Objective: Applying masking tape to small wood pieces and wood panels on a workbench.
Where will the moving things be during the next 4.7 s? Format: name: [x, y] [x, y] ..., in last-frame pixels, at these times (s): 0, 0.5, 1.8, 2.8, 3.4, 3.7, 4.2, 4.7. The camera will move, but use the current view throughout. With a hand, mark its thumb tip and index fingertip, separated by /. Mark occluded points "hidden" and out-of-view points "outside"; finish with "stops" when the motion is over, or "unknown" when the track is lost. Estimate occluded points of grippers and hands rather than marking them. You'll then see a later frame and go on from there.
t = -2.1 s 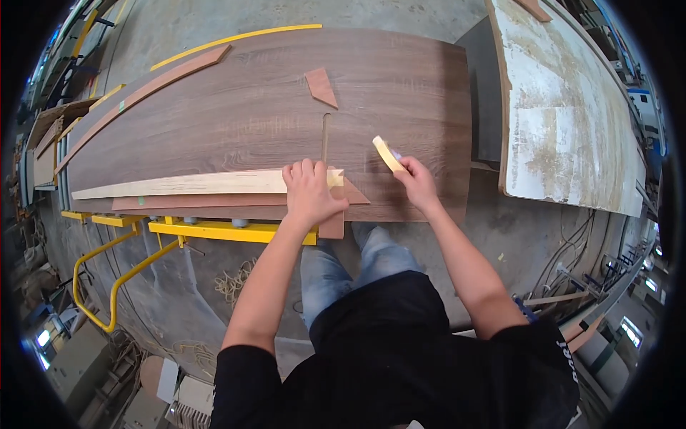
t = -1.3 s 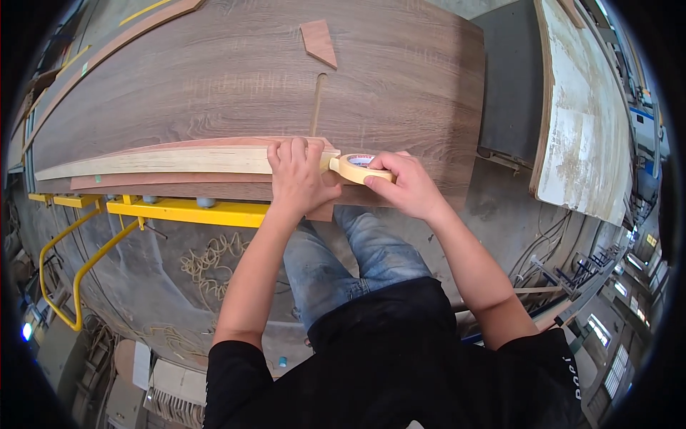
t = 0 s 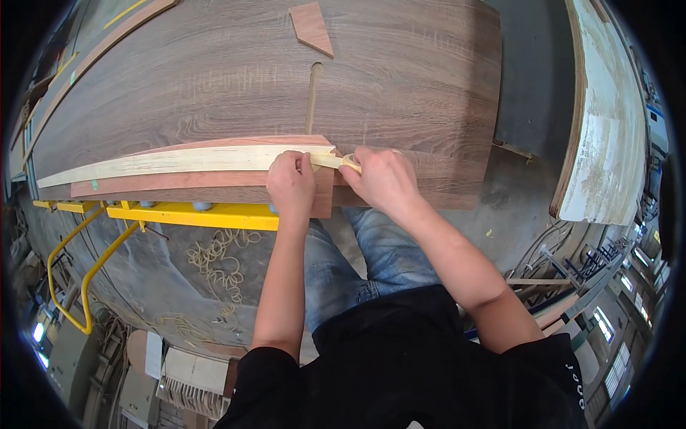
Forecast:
roll of masking tape: [355, 165] [353, 161] [351, 180] [203, 361] outside hidden hidden hidden
long plywood strip with taped corner piece: [180, 160] [176, 162] [183, 174] [75, 324] hidden hidden hidden hidden
left hand: [306, 153]/[300, 159] [309, 157]/[300, 140] [330, 187]/[311, 165] outside unknown
right hand: [343, 169]/[360, 163] [344, 164]/[360, 160] [346, 188]/[357, 181] [241, 400]/[242, 345] outside outside unknown

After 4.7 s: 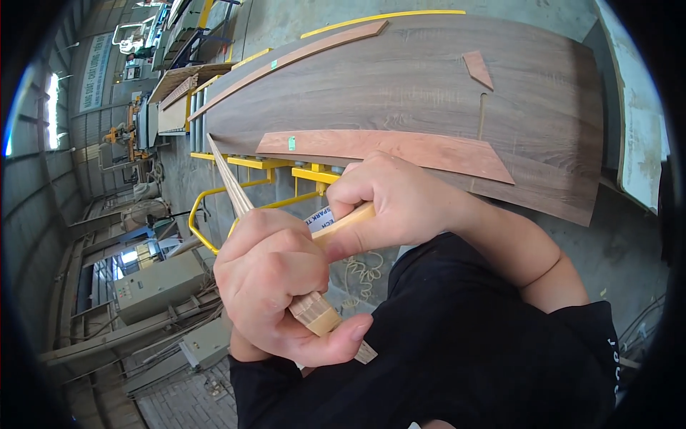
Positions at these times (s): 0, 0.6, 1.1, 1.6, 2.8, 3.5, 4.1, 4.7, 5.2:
roll of masking tape: [337, 220] [379, 171] [535, 141] stops
long plywood strip with taped corner piece: [242, 204] [226, 185] [297, 129] [285, 127] [273, 150] [276, 164] [279, 162] [321, 138] [190, 14]
left hand: [372, 308]/[318, 286] [373, 294]/[309, 260] [438, 128]/[419, 140] [439, 114]/[438, 111] [416, 175]/[421, 148] [417, 200]/[415, 168] [420, 192]/[423, 167] [353, 157]/[349, 114] [203, 27]/[180, 28]
right hand: [328, 262]/[360, 233] [387, 153]/[384, 161] [518, 135]/[526, 132] [431, 160]/[460, 98] [453, 151]/[482, 116] [437, 192]/[488, 144] [440, 209]/[486, 165] [494, 180]/[522, 149] [499, 56]/[483, 42]

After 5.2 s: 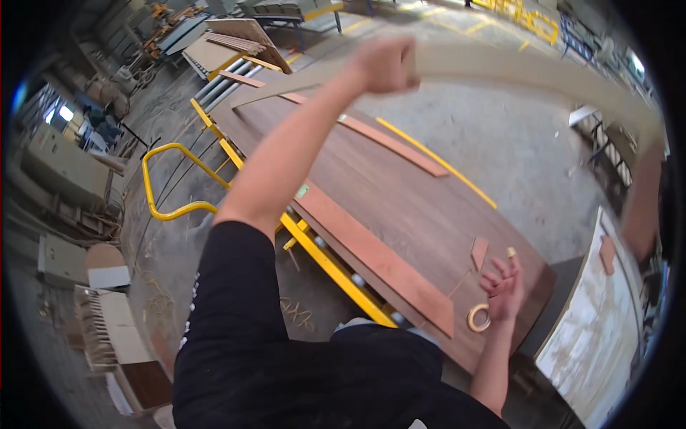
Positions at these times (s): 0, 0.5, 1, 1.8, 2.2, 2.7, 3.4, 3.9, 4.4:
long plywood strip with taped corner piece: [423, 62] [140, 67] [190, 188] [233, 215] [271, 170] [293, 171] [356, 215] [356, 231] [374, 237]
small angled wood piece: [479, 253] [479, 253] [479, 253] [479, 253] [479, 253] [479, 253] [479, 253] [477, 241] [441, 320]
right hand: [519, 267]/[512, 251] [343, 224]/[357, 180] [219, 183]/[207, 154] [309, 269]/[306, 232] [329, 224]/[333, 197] [322, 225]/[340, 192] [372, 236]/[377, 214] [469, 243]/[488, 237] [435, 322]/[456, 329]

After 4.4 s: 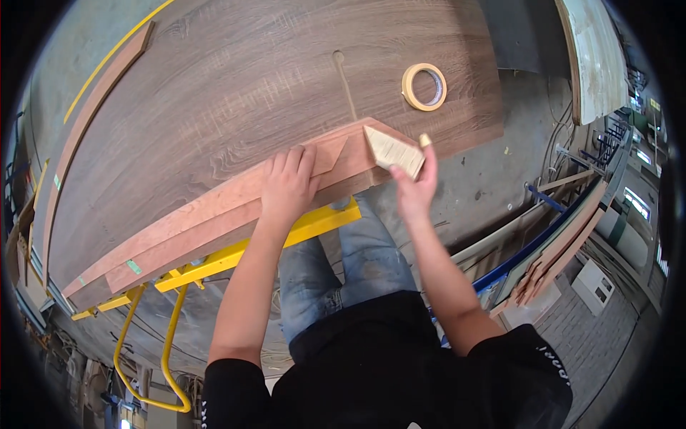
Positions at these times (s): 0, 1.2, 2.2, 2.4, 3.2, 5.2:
long plywood strip with taped corner piece: [198, 210] [189, 199] [169, 224] [167, 236] [206, 223] [207, 209]
small angled wood piece: [393, 152] [345, 164] stops
left hand: [320, 179]/[314, 146] [318, 160]/[306, 132] [124, 237]/[126, 254] [126, 250]/[121, 271] [288, 199]/[277, 175] [321, 165]/[325, 144]
right hand: [390, 164]/[421, 135] [355, 171]/[370, 148] [297, 183]/[269, 162] [302, 186]/[273, 163] [290, 198]/[268, 174] [329, 182]/[347, 147]

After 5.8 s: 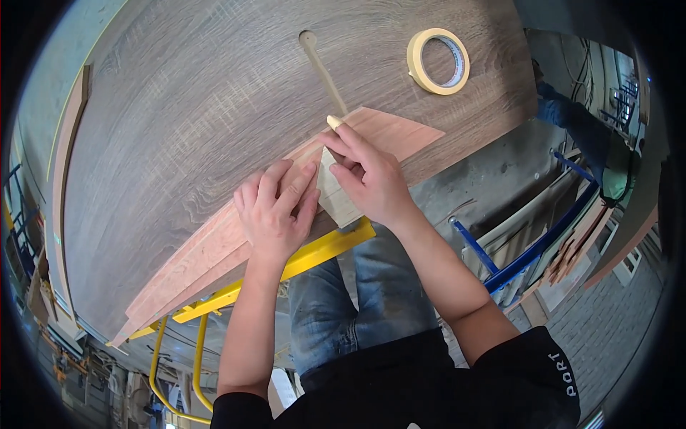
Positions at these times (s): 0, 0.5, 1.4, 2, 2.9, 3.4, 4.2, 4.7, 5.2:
long plywood strip with taped corner piece: [209, 255] [212, 260] [210, 262] [189, 276] stops
left hand: [311, 193]/[313, 164] [314, 194]/[315, 166] [314, 193]/[315, 166] [313, 187]/[312, 164] [313, 176]/[308, 154] [316, 182]/[312, 162] [323, 192]/[321, 165] [322, 185]/[319, 166] [319, 191]/[314, 171]
right hand: [335, 166]/[337, 119] [338, 169]/[332, 128] [337, 170]/[339, 118] [330, 162]/[333, 118] [392, 131]/[419, 79] unknown

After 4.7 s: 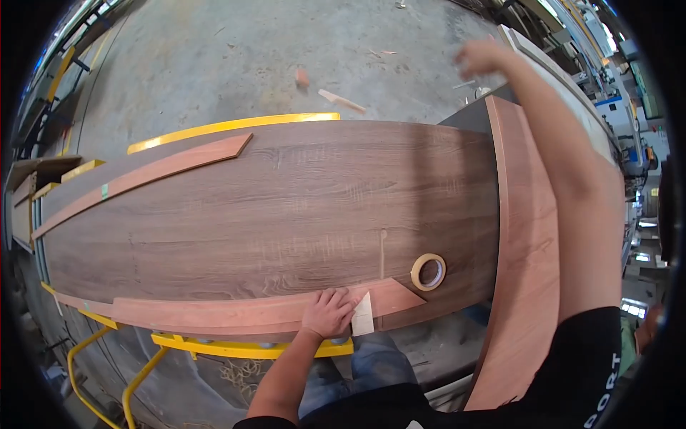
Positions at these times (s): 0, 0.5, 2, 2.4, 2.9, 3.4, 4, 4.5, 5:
roll of masking tape: [429, 271] [429, 271] [429, 271] [429, 271] [429, 271] [429, 271] [415, 269] [368, 303] [367, 288]
small angled wood piece: [362, 315] [362, 315] [362, 315] [362, 315] [362, 315] [347, 316] stops
small stack of wood offcuts: [319, 90] [335, 95] hidden hidden hidden hidden hidden hidden hidden
left hand: [352, 310]/[356, 299] [348, 313]/[350, 300] [329, 277]/[330, 263] [325, 283]/[327, 269] [338, 292]/[337, 277] [338, 299]/[337, 290] [342, 307]/[336, 297] [342, 308]/[334, 291] [343, 311]/[339, 302]
right hand: [464, 80]/[460, 65] outside [379, 360]/[386, 352] [378, 361]/[385, 352] [375, 363]/[379, 355] [351, 303]/[369, 278] [410, 284]/[416, 269] [374, 310]/[365, 281] [367, 303]/[367, 288]

